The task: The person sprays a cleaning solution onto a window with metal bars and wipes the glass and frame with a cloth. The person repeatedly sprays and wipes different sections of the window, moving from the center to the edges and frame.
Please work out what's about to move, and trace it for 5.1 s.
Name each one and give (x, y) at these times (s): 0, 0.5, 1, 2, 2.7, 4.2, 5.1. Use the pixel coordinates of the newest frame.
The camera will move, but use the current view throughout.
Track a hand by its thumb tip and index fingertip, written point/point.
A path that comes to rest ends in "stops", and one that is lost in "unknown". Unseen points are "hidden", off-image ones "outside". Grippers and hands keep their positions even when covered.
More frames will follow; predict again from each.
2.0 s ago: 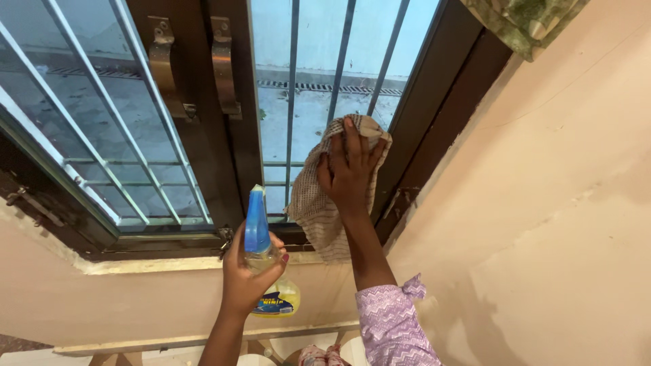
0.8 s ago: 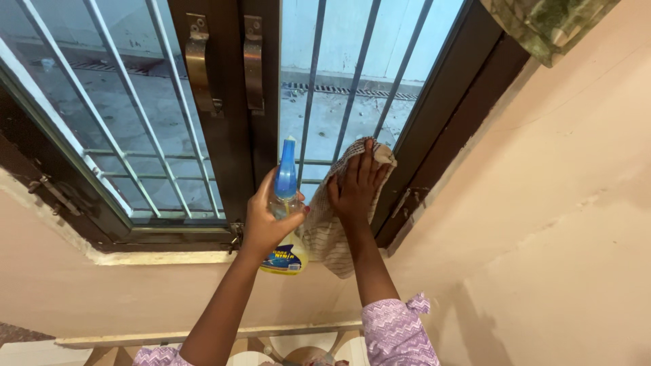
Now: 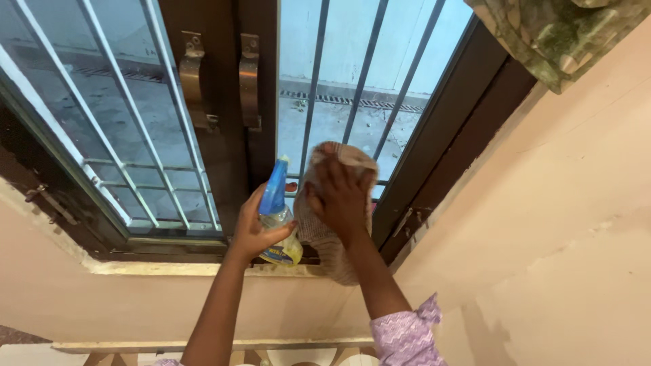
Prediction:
spray bottle with blue nozzle: (277, 219) (276, 219) (275, 225) (276, 231) (362, 240) (366, 280) (356, 228)
checked beige cloth: (338, 203) (346, 217) (334, 204) (327, 196) (407, 218) (393, 216) (398, 224)
left hand: (296, 224)/(288, 185) (294, 224)/(284, 181) (294, 229)/(278, 184) (295, 238)/(279, 192) (385, 249)/(381, 206) (392, 282)/(381, 245) (378, 227)/(357, 179)
right hand: (308, 188)/(321, 163) (335, 195)/(352, 171) (300, 189)/(321, 162) (294, 181)/(303, 156) (384, 208)/(407, 192) (371, 206)/(396, 186) (370, 211)/(398, 183)

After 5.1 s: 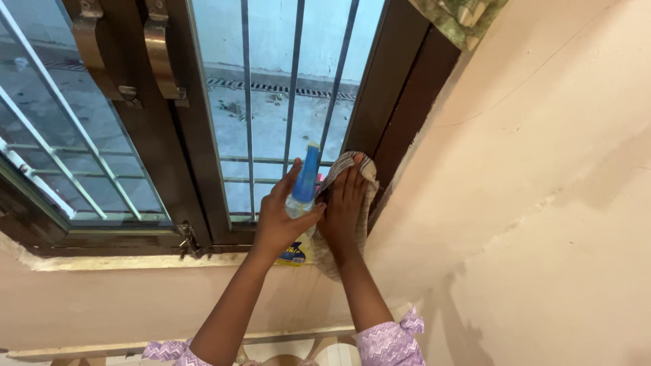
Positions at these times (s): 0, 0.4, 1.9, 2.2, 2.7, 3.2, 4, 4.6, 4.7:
spray bottle with blue nozzle: (299, 208) (294, 198) (299, 206) (296, 207) (288, 216) (286, 220) (284, 221) (286, 219) (286, 216)
checked beige cloth: (348, 205) (350, 193) (353, 189) (351, 193) (350, 194) (340, 208) (355, 171) (342, 210) (348, 196)
left hand: (322, 207)/(298, 158) (317, 192)/(296, 155) (314, 206)/(300, 168) (314, 209)/(299, 172) (308, 215)/(290, 179) (304, 220)/(286, 181) (304, 219)/(286, 186) (302, 221)/(288, 181) (306, 217)/(288, 178)
right hand: (321, 194)/(346, 164) (323, 178)/(353, 150) (331, 174)/(356, 139) (326, 184)/(353, 151) (331, 182)/(353, 147) (313, 199)/(338, 172) (326, 155)/(357, 123) (315, 199)/(347, 170) (329, 183)/(358, 152)

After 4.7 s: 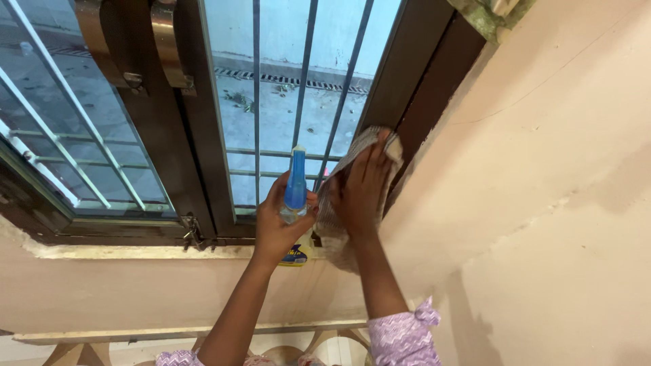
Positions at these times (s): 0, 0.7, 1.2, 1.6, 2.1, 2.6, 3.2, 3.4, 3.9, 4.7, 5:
spray bottle with blue nozzle: (294, 210) (285, 216) (295, 226) (287, 228) (291, 231) (301, 226) (323, 198) (316, 203) (289, 224) (293, 205) (283, 214)
checked beige cloth: (358, 191) (339, 229) (357, 184) (358, 184) (335, 241) (366, 165) (372, 195) (370, 191) (340, 223) (358, 169) (338, 214)
left hand: (315, 212)/(297, 171) (304, 216)/(290, 180) (313, 228)/(301, 187) (306, 230)/(293, 190) (308, 233)/(294, 194) (318, 232)/(308, 190) (344, 198)/(336, 163) (336, 207)/(327, 166) (311, 224)/(297, 184) (309, 209)/(299, 169) (301, 217)/(291, 176)
right hand: (339, 177)/(370, 146) (318, 214)/(335, 191) (338, 177)/(357, 149) (337, 169)/(363, 141) (315, 232)/(333, 208) (355, 142)/(374, 106) (343, 182)/(365, 156) (339, 174)/(359, 142) (317, 205)/(330, 182) (324, 143)/(352, 110) (312, 196)/(332, 168)

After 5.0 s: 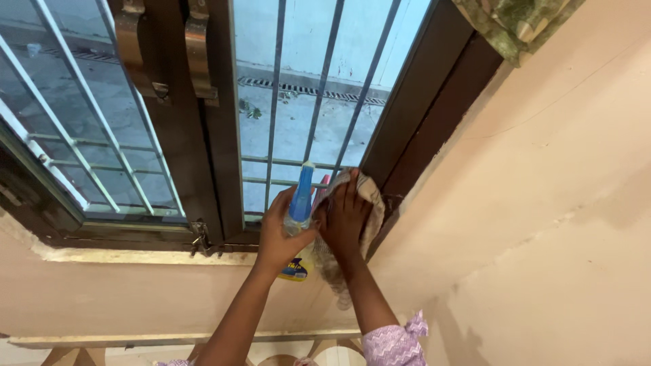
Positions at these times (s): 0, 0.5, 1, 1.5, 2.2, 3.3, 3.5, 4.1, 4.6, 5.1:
spray bottle with blue nozzle: (297, 224) (283, 222) (247, 217) (232, 227) (235, 224) (233, 231) (230, 229) (243, 227) (248, 230) (250, 203)
checked beige cloth: (348, 224) (354, 189) (301, 172) (310, 180) (285, 181) (330, 176) (298, 160) (305, 233) (321, 222) (316, 184)
left hand: (314, 226)/(306, 186) (302, 221)/(289, 187) (267, 214)/(247, 180) (253, 225)/(236, 188) (257, 225)/(242, 184) (254, 231)/(237, 194) (251, 229)/(237, 192) (260, 226)/(246, 189) (268, 229)/(253, 191) (270, 204)/(253, 156)
right hand: (323, 205)/(343, 179) (329, 157)/(362, 135) (264, 154)/(280, 124) (284, 156)/(303, 128) (251, 172)/(252, 137) (303, 155)/(319, 127) (262, 143)/(270, 115) (278, 241)/(268, 223) (286, 213)/(300, 194) (278, 169)/(298, 139)

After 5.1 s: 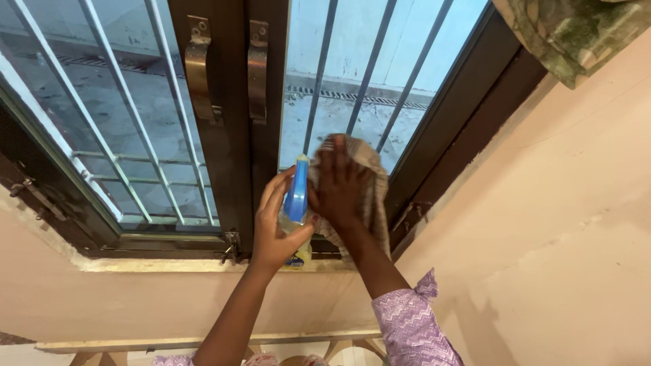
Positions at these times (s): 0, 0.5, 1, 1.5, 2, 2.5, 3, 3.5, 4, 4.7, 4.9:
spray bottle with blue nozzle: (295, 217) (297, 215) (293, 223) (289, 223) (298, 217) (289, 185) (288, 189) (287, 202) (284, 217) (280, 227) (272, 232)
checked beige cloth: (348, 193) (347, 191) (359, 189) (325, 179) (364, 188) (333, 177) (345, 173) (348, 177) (345, 188) (351, 204) (331, 207)
left hand: (313, 217)/(297, 171) (312, 215)/(297, 169) (312, 222)/(292, 180) (306, 223)/(285, 184) (317, 217)/(297, 177) (309, 183)/(291, 143) (310, 187)/(287, 147) (308, 202)/(291, 158) (303, 215)/(286, 172) (299, 228)/(284, 187) (294, 231)/(274, 193)
right hand: (310, 179)/(330, 149) (309, 173)/(330, 143) (322, 160)/(358, 135) (290, 168)/(300, 133) (326, 153)/(365, 127) (301, 156)/(308, 123) (305, 151)/(331, 120) (308, 157)/(341, 126) (299, 162)/(318, 132) (328, 170)/(366, 150) (288, 180)/(309, 150)

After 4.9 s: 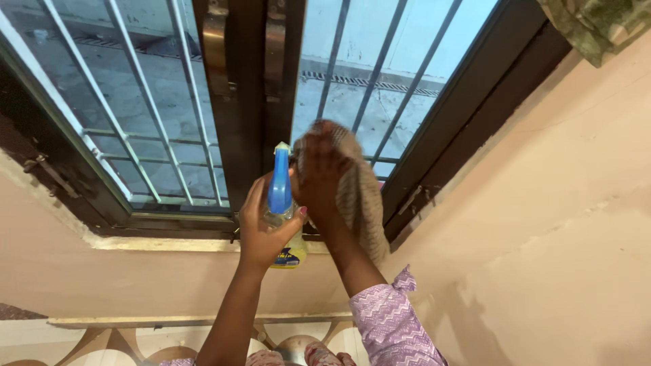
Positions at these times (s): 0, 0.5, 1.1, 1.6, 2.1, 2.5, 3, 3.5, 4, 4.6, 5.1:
spray bottle with blue nozzle: (283, 210) (278, 219) (270, 228) (289, 225) (335, 203) (334, 201) (329, 211) (329, 211) (327, 213) (338, 201) (340, 201)
checked beige cloth: (339, 188) (354, 199) (321, 213) (349, 206) (342, 204) (343, 212) (327, 200) (328, 197) (326, 198) (336, 219) (337, 221)
brown-framed glass window panel: (140, 114) (140, 114) (140, 114) (140, 114) (140, 114) (140, 114) (155, 128) (153, 124) (153, 127) (144, 128) (20, 198)
left hand: (304, 210)/(284, 171) (297, 220)/(280, 179) (289, 226)/(274, 188) (309, 234)/(287, 199) (339, 204)/(326, 169) (329, 201)/(323, 164) (244, 221)/(248, 235) (240, 214)/(242, 241) (238, 215)/(241, 234) (229, 241)/(232, 266) (148, 329)/(161, 332)
right hand: (296, 160)/(319, 130) (341, 169)/(357, 150) (292, 204)/(292, 187) (325, 198)/(342, 177) (344, 200)/(344, 175) (320, 207)/(335, 181) (329, 202)/(344, 179) (329, 205)/(344, 181) (327, 206)/(347, 174) (342, 194)/(355, 185) (341, 191)/(358, 183)

